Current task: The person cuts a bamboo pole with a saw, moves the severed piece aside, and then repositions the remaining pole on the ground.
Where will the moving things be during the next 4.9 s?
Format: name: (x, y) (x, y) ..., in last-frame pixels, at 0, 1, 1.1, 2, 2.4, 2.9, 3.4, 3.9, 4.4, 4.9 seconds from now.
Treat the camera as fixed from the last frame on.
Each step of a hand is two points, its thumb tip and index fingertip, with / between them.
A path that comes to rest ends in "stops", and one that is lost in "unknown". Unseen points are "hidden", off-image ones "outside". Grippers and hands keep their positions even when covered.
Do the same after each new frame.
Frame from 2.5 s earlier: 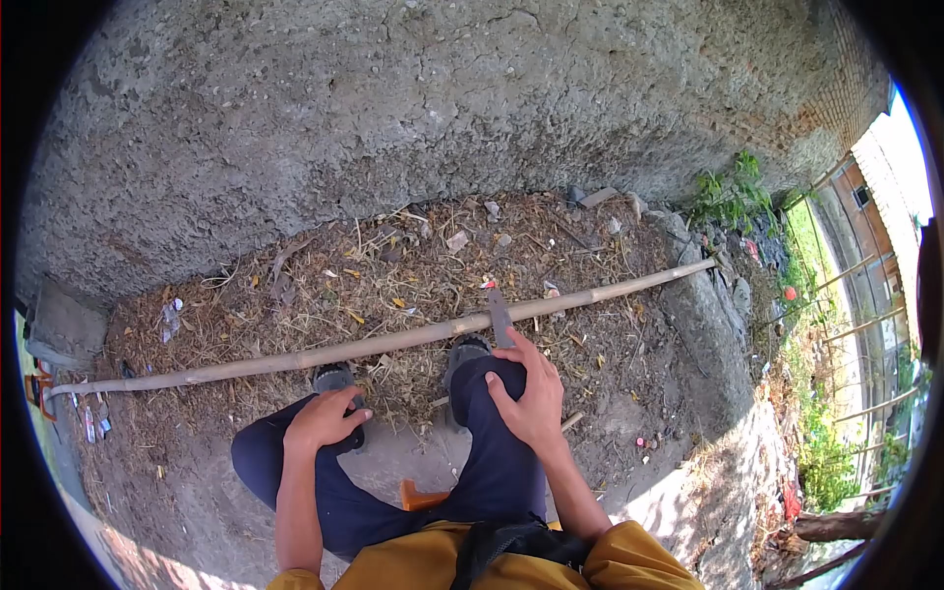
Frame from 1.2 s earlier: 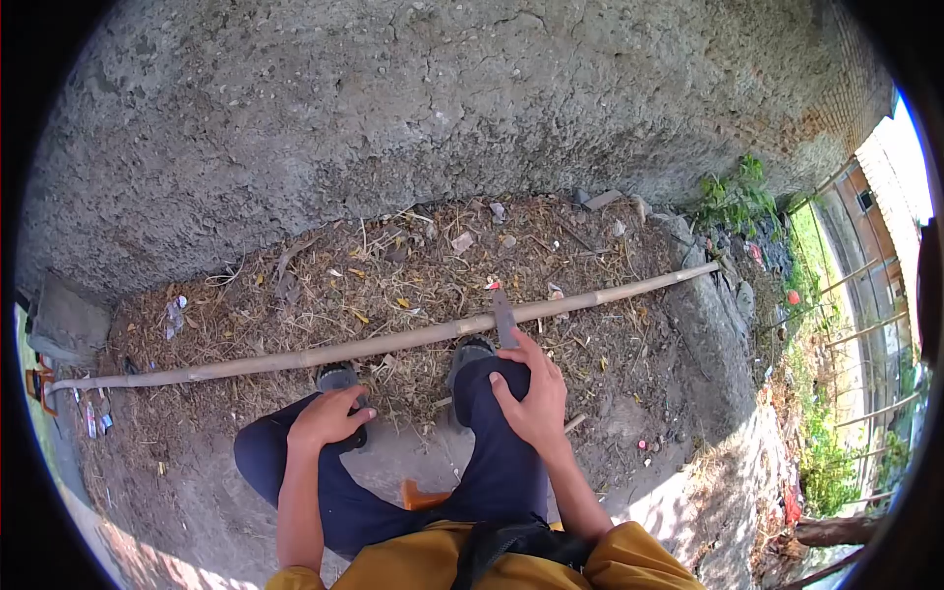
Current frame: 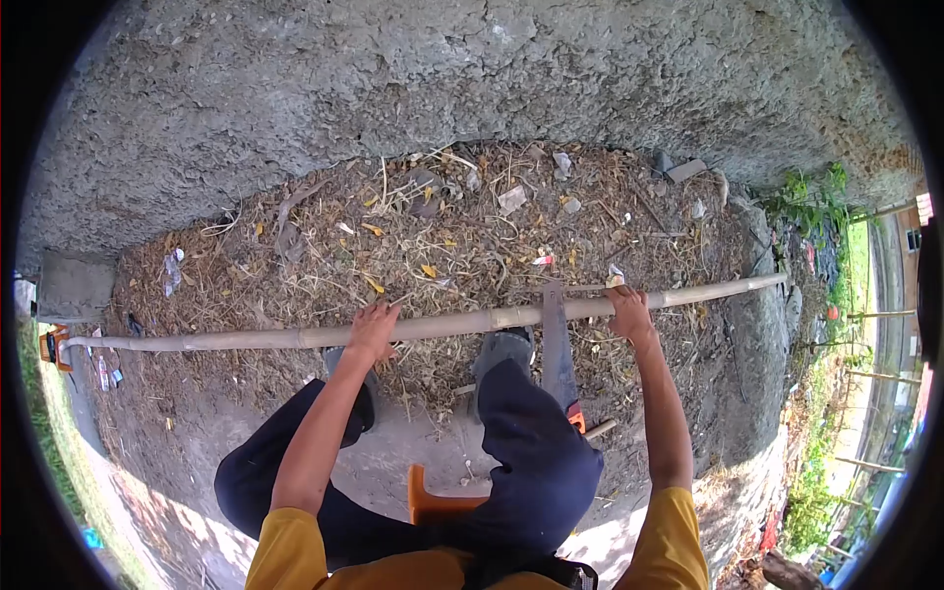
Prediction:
long bamboo pole: (428, 327) (430, 327) (431, 326) (430, 329) (432, 315) (428, 307) (432, 314) (428, 312) (430, 322) (353, 327)
left hand: (390, 347)/(396, 303) (390, 336)/(393, 318) (389, 336)/(393, 319) (389, 339)/(389, 321) (378, 335)/(383, 329) (393, 322)/(396, 291) (391, 326)/(397, 318) (397, 318)/(397, 297) (381, 334)/(389, 325) (394, 332)/(399, 313)
right hand: (612, 318)/(607, 284) (600, 304)/(596, 289) (600, 304)/(595, 288) (600, 310)/(593, 294) (601, 298)/(594, 282) (603, 297)/(591, 285) (603, 305)/(597, 282) (589, 300)/(582, 280) (595, 309)/(587, 291) (596, 310)/(589, 297)

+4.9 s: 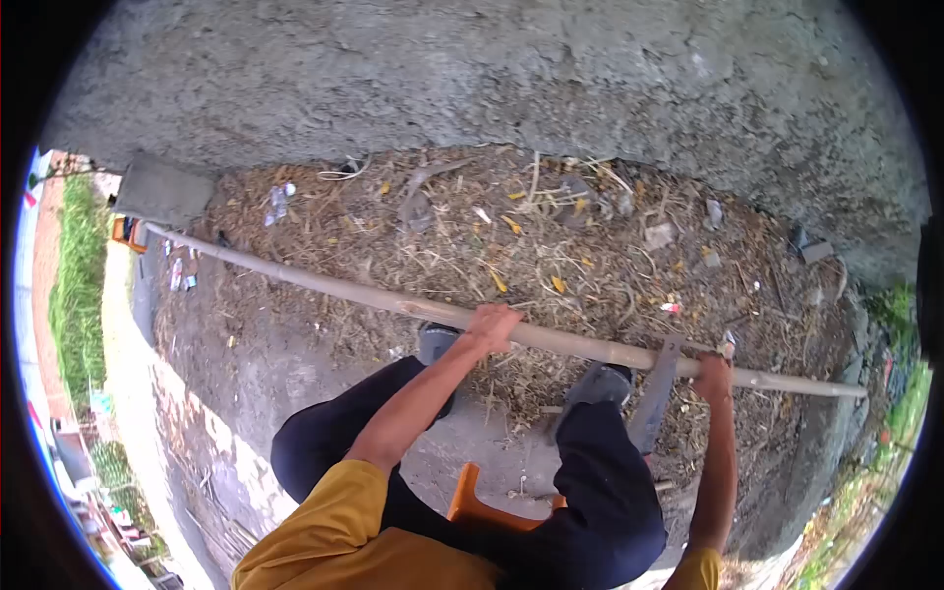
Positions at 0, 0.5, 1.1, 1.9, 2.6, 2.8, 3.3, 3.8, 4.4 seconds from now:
long bamboo pole: (460, 317) (380, 302) (359, 300) (345, 306) (532, 372) (535, 372) (536, 368) (532, 374) (534, 358)
hand saw with orange handle: (652, 406) (652, 406) (652, 406) (652, 406) (652, 406) (652, 406) (652, 406) (664, 433) (658, 433)
left hand: (504, 337)/(515, 319) (488, 347)/(492, 345) (497, 354)/(496, 342) (456, 367)/(465, 334) (447, 358)/(455, 343) (453, 356)/(458, 342) (455, 355)/(461, 339) (453, 361)/(459, 346) (454, 348)/(460, 336)
right hand: (700, 374)/(698, 359) (694, 382)/(693, 364) (691, 399)/(697, 375) (686, 401)/(699, 377) (712, 408)/(711, 393) (709, 406)/(709, 391) (682, 455)/(706, 441) (627, 479)/(648, 471) (631, 473)/(647, 470)

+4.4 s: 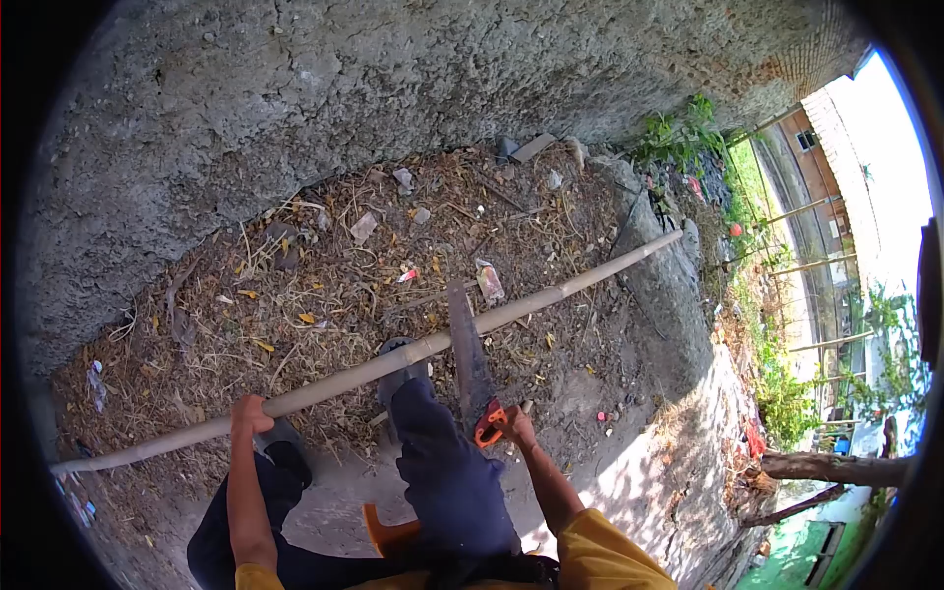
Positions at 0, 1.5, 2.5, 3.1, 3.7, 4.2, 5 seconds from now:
hand saw with orange handle: (474, 375) (499, 401) (469, 376) (467, 387) (516, 386) (563, 461) hidden
left hand: (266, 418)/(266, 407) (275, 426)/(271, 409) (261, 409)/(269, 385) (262, 413)/(269, 394) (190, 405)/(187, 399) (293, 498)/(284, 466) (306, 485)/(292, 454)
right hand: (492, 419)/(505, 407) (534, 453)/(542, 453) (504, 430)/(508, 429) (508, 446)/(513, 445) (541, 450)/(541, 440) (539, 486)/(558, 461) (511, 491)/(520, 470)

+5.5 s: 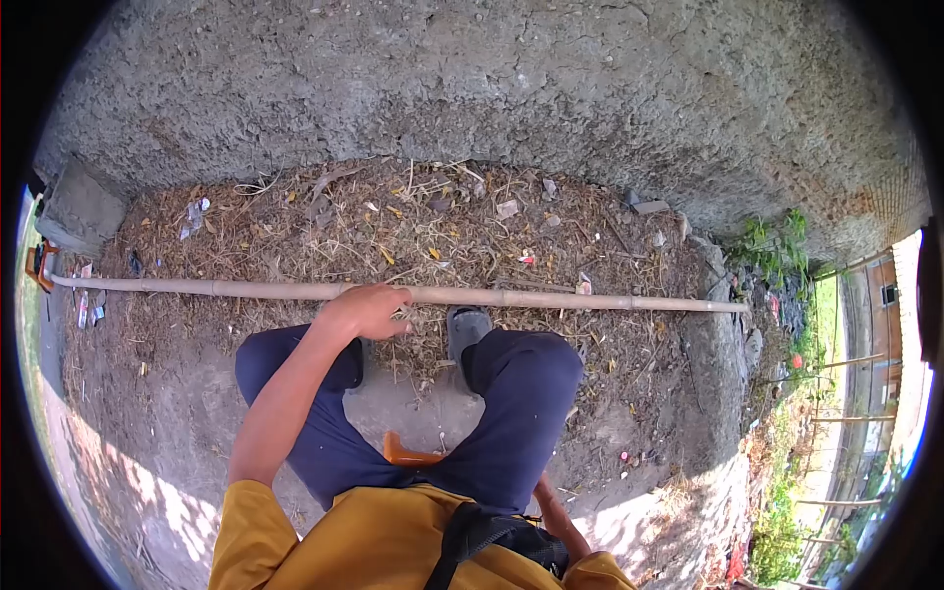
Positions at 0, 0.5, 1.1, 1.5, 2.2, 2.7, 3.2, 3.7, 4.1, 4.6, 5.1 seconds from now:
long bamboo pole: (416, 295) (416, 295) (416, 295) (416, 295) (425, 299) (426, 299) (426, 306) (425, 321) (425, 321) (426, 315) (429, 299)
left hand: (407, 325)/(405, 300) (405, 324)/(403, 296) (404, 324)/(403, 299) (373, 287)/(377, 269) (362, 305)/(367, 278) (361, 302)/(365, 281) (361, 304)/(365, 285) (359, 317)/(365, 308) (367, 315)/(369, 299) (369, 312)/(380, 301) (372, 297)/(376, 286)
right hand: (519, 460)/(522, 451) (511, 450)/(511, 442) (516, 444)/(516, 437) (559, 352)/(567, 332) (548, 304)/(545, 283) (548, 305)/(547, 283) (550, 310)/(549, 290) (551, 320)/(544, 306) (553, 327)/(548, 321) (549, 318)/(543, 301) (548, 305)/(539, 293)

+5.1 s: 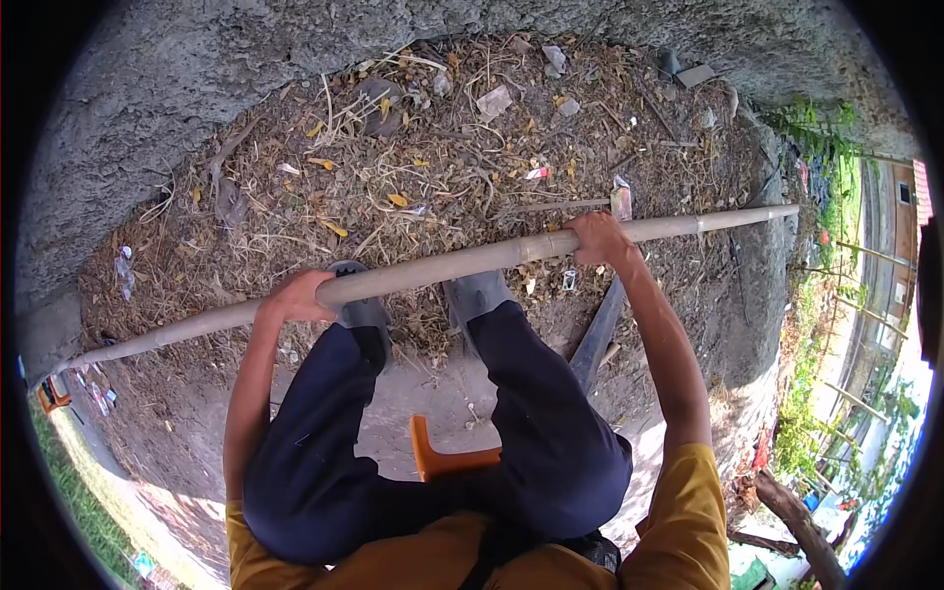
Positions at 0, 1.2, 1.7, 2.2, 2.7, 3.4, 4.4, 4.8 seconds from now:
long bamboo pole: (410, 274) (413, 279) (444, 272) (453, 246) (447, 218) (441, 221) stops
hand saw with orange handle: (590, 353) (590, 353) (590, 353) (585, 366) (584, 351) (637, 388) (576, 280) (576, 280)
left hand: (330, 314)/(332, 289) (347, 315)/(344, 273) (417, 290)/(426, 255) (416, 270)/(423, 241) (408, 237)/(417, 215) stops
right hand: (581, 250)/(565, 228) (591, 264)/(578, 254) (587, 262)/(582, 233) (556, 423)/(565, 413) (543, 405)/(547, 403) (644, 440)/(638, 438) (590, 359)/(584, 364) (591, 366)/(583, 361)

